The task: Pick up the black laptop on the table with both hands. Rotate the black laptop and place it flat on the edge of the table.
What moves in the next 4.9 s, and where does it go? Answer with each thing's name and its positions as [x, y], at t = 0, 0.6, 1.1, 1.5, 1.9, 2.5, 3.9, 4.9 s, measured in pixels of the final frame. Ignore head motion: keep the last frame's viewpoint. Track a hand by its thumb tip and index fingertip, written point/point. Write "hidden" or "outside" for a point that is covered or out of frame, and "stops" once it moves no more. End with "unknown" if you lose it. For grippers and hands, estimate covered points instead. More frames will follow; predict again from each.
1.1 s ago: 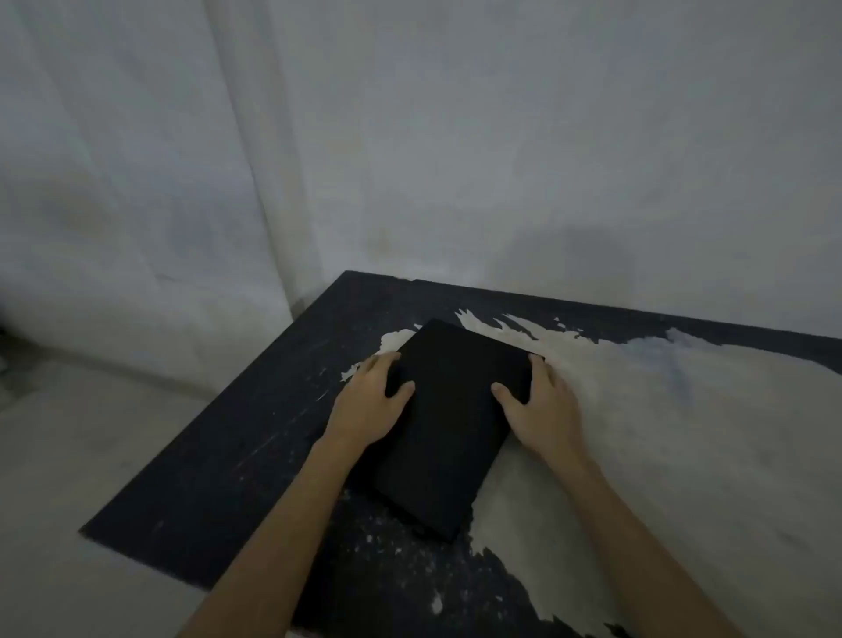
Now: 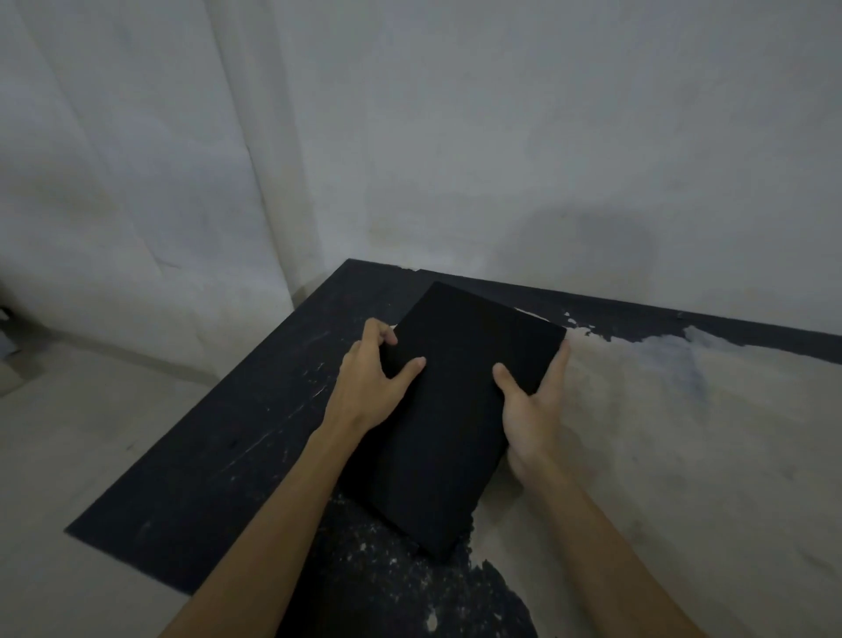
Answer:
black ThinkPad laptop: [450, 410] [467, 415] [535, 421] [549, 402] [563, 352] [558, 277] [634, 355] [631, 361]
left hand: [421, 359]/[393, 343] [440, 328]/[430, 295] [501, 248]/[478, 279] [510, 219]/[459, 276] [447, 195]/[430, 261] [388, 236]/[418, 275] [549, 310]/[547, 311] [541, 333]/[540, 322]
right hand: [500, 364]/[566, 334] [535, 332]/[568, 295] [565, 293]/[575, 239] [571, 266]/[569, 207] [608, 231]/[610, 213] [708, 241]/[787, 186] [730, 341]/[725, 361] [722, 357]/[739, 350]

